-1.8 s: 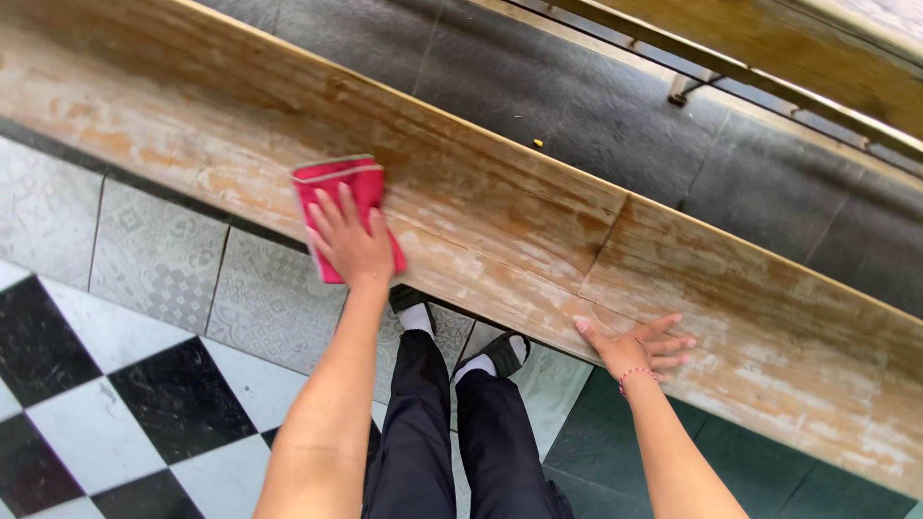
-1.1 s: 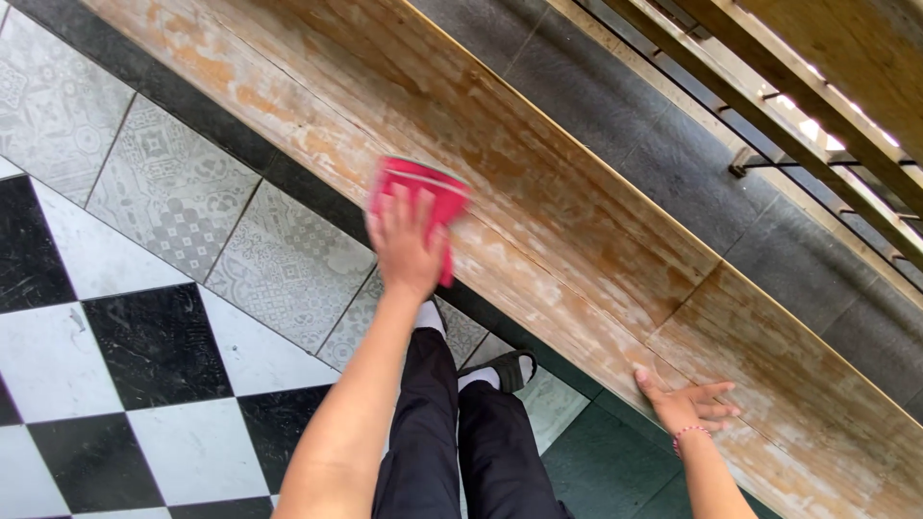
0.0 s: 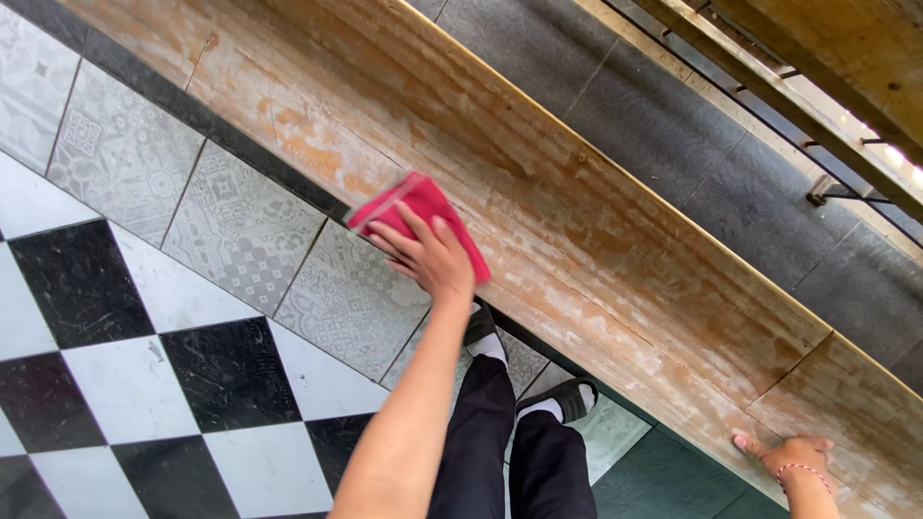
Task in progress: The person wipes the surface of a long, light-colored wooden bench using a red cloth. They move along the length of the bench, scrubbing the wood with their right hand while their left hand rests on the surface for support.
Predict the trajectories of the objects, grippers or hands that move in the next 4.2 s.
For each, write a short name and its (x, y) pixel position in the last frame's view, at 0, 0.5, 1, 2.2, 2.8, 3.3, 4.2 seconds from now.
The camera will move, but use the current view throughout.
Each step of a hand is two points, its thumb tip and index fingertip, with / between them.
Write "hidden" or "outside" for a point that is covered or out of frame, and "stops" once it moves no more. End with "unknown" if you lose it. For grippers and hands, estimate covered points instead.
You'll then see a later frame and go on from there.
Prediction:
folded red cloth: (420, 231) (520, 257) (589, 257) (766, 373) (550, 208) (675, 364) (578, 296)
left hand: (435, 221)/(398, 206) (553, 273)/(550, 228) (619, 270)/(612, 224) (783, 423)/(813, 391) (575, 203)/(561, 168) (685, 400)/(717, 374) (608, 335)/(617, 289)
right hand: (733, 436)/(837, 445) (738, 444)/(842, 453) (725, 448)/(836, 457) (749, 454)/(838, 448) (746, 451)/(844, 457) (745, 451)/(851, 446) (672, 392)/(769, 406)

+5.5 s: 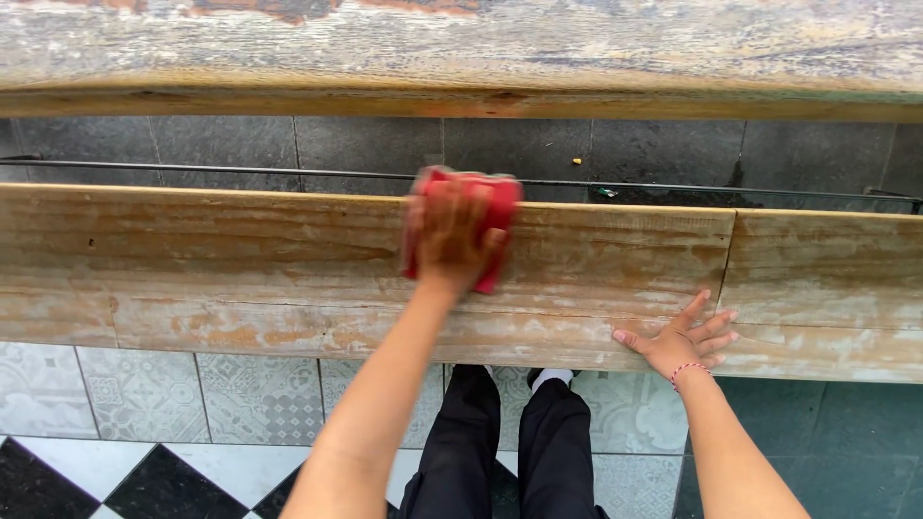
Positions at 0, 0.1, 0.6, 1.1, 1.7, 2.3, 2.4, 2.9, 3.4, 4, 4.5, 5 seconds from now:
folded red cloth: (461, 228) (373, 231) (394, 284) (310, 292) (501, 317) (477, 265) (537, 302) (333, 293) (510, 324) (368, 330) (212, 302) (404, 318)
left hand: (500, 229)/(484, 187) (407, 220)/(380, 188) (428, 276)/(400, 242) (343, 282)/(306, 255) (534, 340)/(530, 296) (511, 263)/(487, 226) (572, 317)/(563, 274) (356, 276)/(313, 264) (544, 338)/(527, 297) (397, 322)/(366, 290) (246, 292)/(208, 265) (428, 334)/(434, 295)
right hand: (611, 335)/(707, 291) (614, 335)/(709, 292) (615, 335)/(710, 299) (621, 334)/(718, 299) (615, 340)/(714, 305) (613, 339)/(710, 298) (613, 340)/(709, 300) (615, 336)/(713, 302) (617, 337)/(715, 300) (614, 342)/(697, 312) (502, 332)/(603, 315) (506, 337)/(605, 319)

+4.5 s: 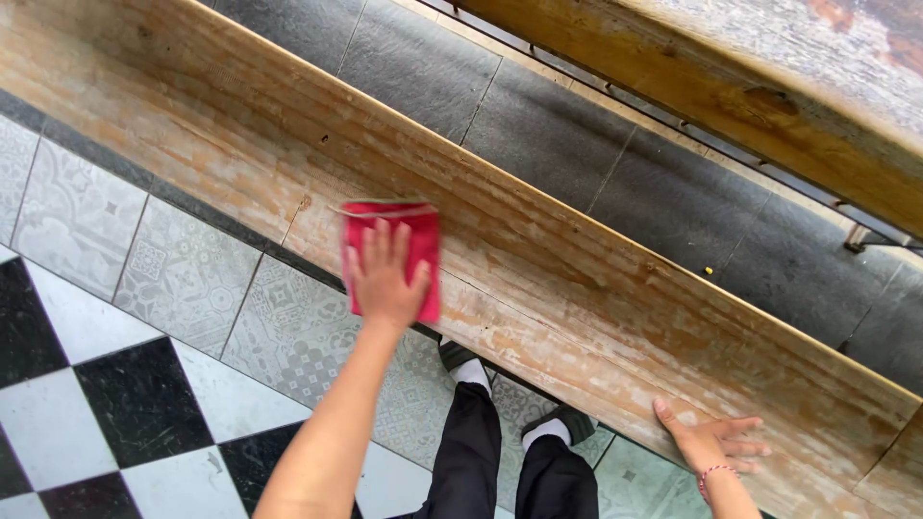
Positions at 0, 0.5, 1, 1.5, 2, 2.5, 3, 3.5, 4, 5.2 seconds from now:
folded red cloth: (391, 261) (568, 351) (420, 198) (689, 325) (472, 190) (660, 335) (401, 239) (580, 372) (475, 297) (436, 306)
left hand: (425, 265)/(404, 225) (598, 378)/(601, 340) (452, 203)/(425, 164) (705, 359)/(728, 328) (503, 173)/(484, 176) (674, 371)/(700, 335) (430, 241)/(402, 210) (600, 403)/(601, 361) (502, 293)/(480, 262) (450, 342)/(460, 302)
right hand: (654, 403)/(761, 425) (655, 409)/(758, 429) (643, 401)/(746, 418) (637, 402)/(741, 420) (645, 403)/(749, 423) (641, 402)/(744, 420) (649, 399)/(750, 418) (651, 394)/(750, 409) (654, 391)/(755, 409) (658, 398)/(710, 399)

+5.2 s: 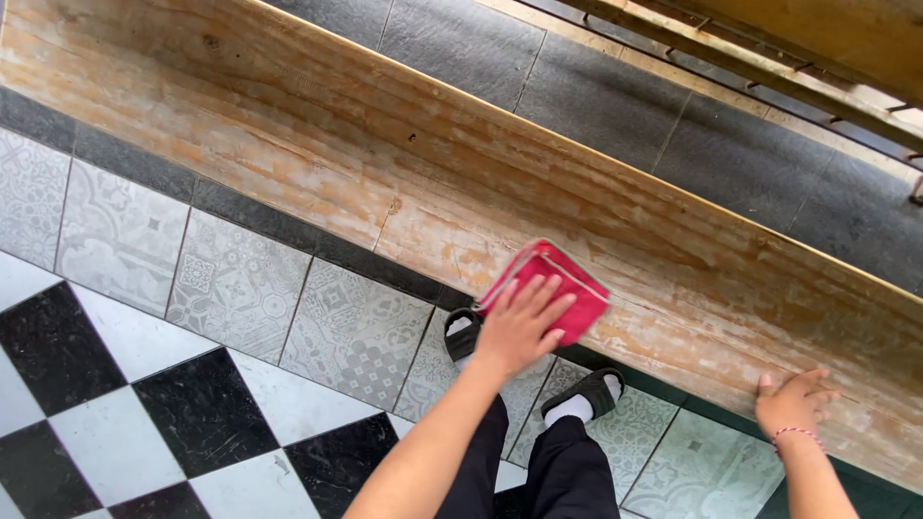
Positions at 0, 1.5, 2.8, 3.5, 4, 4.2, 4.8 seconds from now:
folded red cloth: (544, 296) (474, 251) (551, 277) (600, 317) (462, 199) (503, 229) (459, 220)
left hand: (561, 331)/(571, 290) (518, 275)/(488, 217) (575, 292)/(571, 246) (633, 345)/(617, 292) (494, 198)/(453, 165) (539, 231)/(500, 195) (488, 220)/(455, 186)
right hand: (768, 375)/(826, 374) (684, 348)/(772, 375) (688, 352)/(778, 378) (687, 351)/(773, 378) (681, 348)/(768, 372) (684, 347)/(770, 374) (686, 342)/(771, 372)

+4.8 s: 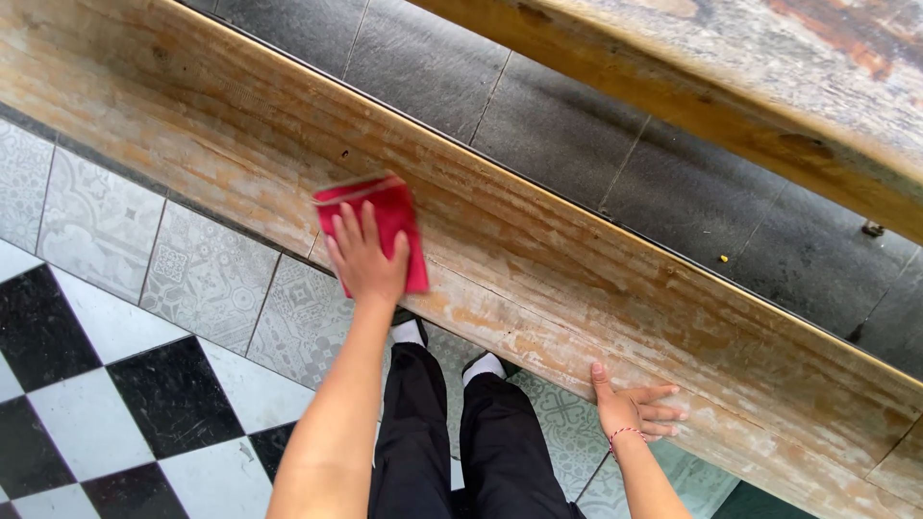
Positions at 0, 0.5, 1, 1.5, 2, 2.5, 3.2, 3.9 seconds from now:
folded red cloth: (371, 236) (510, 331) (344, 233) (463, 307) (419, 255) (454, 280) (580, 326) (539, 257)
left hand: (401, 237)/(367, 204) (533, 365)/(526, 325) (375, 235)/(339, 203) (476, 322)/(480, 284) (447, 259)/(430, 219) (477, 280)/(484, 262) (588, 351)/(606, 316) (563, 267)/(554, 224)
right hand: (594, 361)/(676, 392) (595, 364)/(680, 392) (590, 362)/(675, 389) (585, 367)/(668, 396) (575, 362)/(659, 389) (587, 370)/(671, 396) stops

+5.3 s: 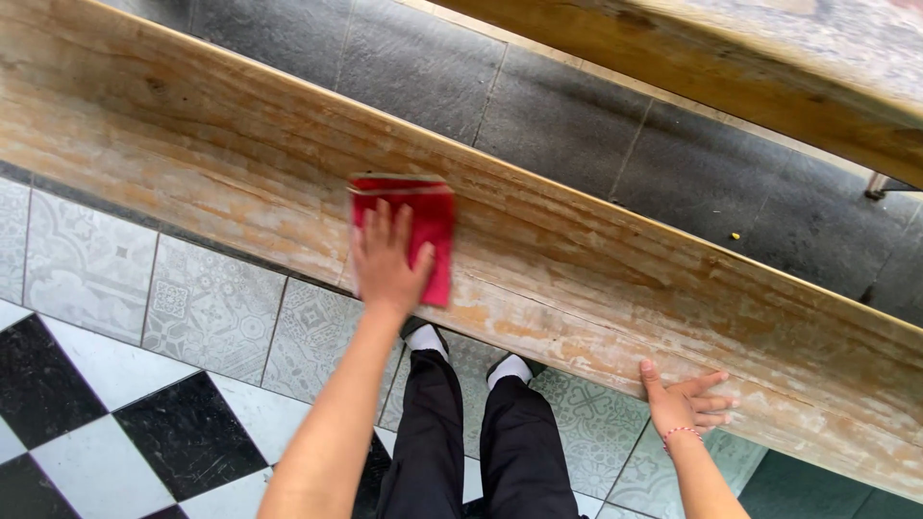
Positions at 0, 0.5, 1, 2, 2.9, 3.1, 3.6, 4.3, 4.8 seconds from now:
folded red cloth: (402, 238) (385, 274) (218, 210) (259, 209) (278, 161) (299, 156) (422, 196) (545, 234) (307, 171)
left hand: (430, 242)/(405, 205) (413, 284)/(387, 245) (240, 208)/(199, 195) (291, 213)/(256, 178) (314, 171)/(279, 128) (341, 163)/(302, 123) (442, 227)/(440, 174) (566, 259)/(575, 208) (340, 183)/(299, 142)
right hand: (642, 360)/(725, 377) (629, 361)/(712, 378) (615, 355)/(661, 370) (486, 308)/(576, 313) (486, 311)/(578, 315) (488, 309)/(580, 314) stops

